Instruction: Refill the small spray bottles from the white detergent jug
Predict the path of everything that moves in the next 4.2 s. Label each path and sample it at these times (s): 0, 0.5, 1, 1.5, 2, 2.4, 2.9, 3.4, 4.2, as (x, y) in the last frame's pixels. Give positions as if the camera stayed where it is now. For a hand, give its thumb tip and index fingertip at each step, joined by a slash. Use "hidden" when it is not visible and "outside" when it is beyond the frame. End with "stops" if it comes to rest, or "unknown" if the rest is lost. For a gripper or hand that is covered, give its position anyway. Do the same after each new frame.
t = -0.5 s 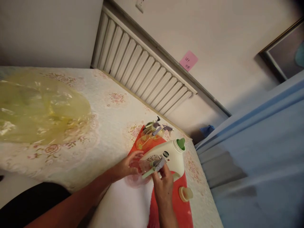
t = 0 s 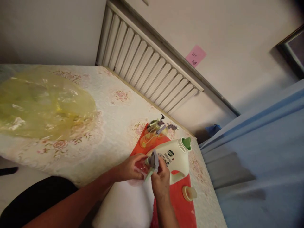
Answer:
grey and green trigger spray head with tube: (153, 162) (156, 163) (157, 164) (158, 166) (156, 164) (155, 164) (153, 169) (158, 166) (157, 164)
left hand: (145, 179)/(151, 159) (145, 178)/(151, 159) (145, 180)/(152, 163) (145, 181)/(152, 165) (145, 184)/(152, 164) (145, 185)/(153, 165) (147, 183)/(153, 165) (145, 184)/(152, 165) (145, 186)/(152, 165)
right hand: (150, 167)/(149, 160) (158, 168)/(160, 154) (157, 166)/(160, 156) (162, 168)/(167, 159) (161, 164)/(159, 157) (158, 168)/(155, 157) (150, 178)/(151, 168) (164, 171)/(163, 162) (154, 168)/(161, 153)

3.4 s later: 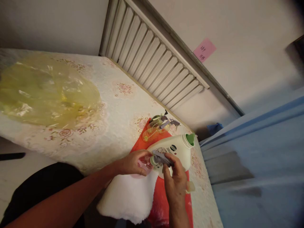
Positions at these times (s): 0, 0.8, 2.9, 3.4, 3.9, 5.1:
clear pink spray bottle: (144, 163) (145, 166) hidden (146, 159) (146, 154) (147, 152)
grey and green trigger spray head with tube: (161, 159) (160, 157) (188, 177) (177, 176) stops
white detergent jug with green spout: (174, 153) (174, 153) (174, 153) (174, 153) (173, 156) (181, 149)
right hand: (166, 164)/(166, 155) (157, 160)/(164, 147) (189, 170)/(189, 170) (181, 163)/(181, 165) (178, 169)/(179, 163) (188, 159)/(190, 161)

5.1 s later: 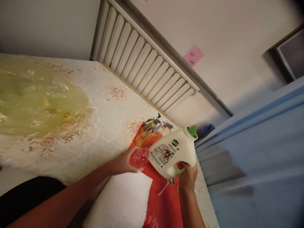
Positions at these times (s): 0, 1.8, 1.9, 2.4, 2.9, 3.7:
white detergent jug with green spout: (173, 154) (183, 195) (183, 195) (181, 196) (182, 196) (184, 195)
left hand: (136, 170)/(141, 149) (144, 166)/(144, 147) stops
right hand: (181, 163)/(184, 164) (197, 193)/(196, 193) (196, 195)/(192, 189) (193, 193)/(186, 175) (193, 190)/(185, 173) (193, 186)/(184, 170)

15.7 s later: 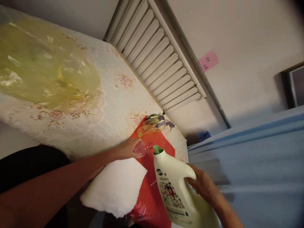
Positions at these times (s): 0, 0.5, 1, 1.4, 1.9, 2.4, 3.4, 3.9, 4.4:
white detergent jug with green spout: (181, 189) (182, 190) (182, 190) (181, 190) (181, 190) (182, 189) (181, 190) (179, 170) (177, 155)

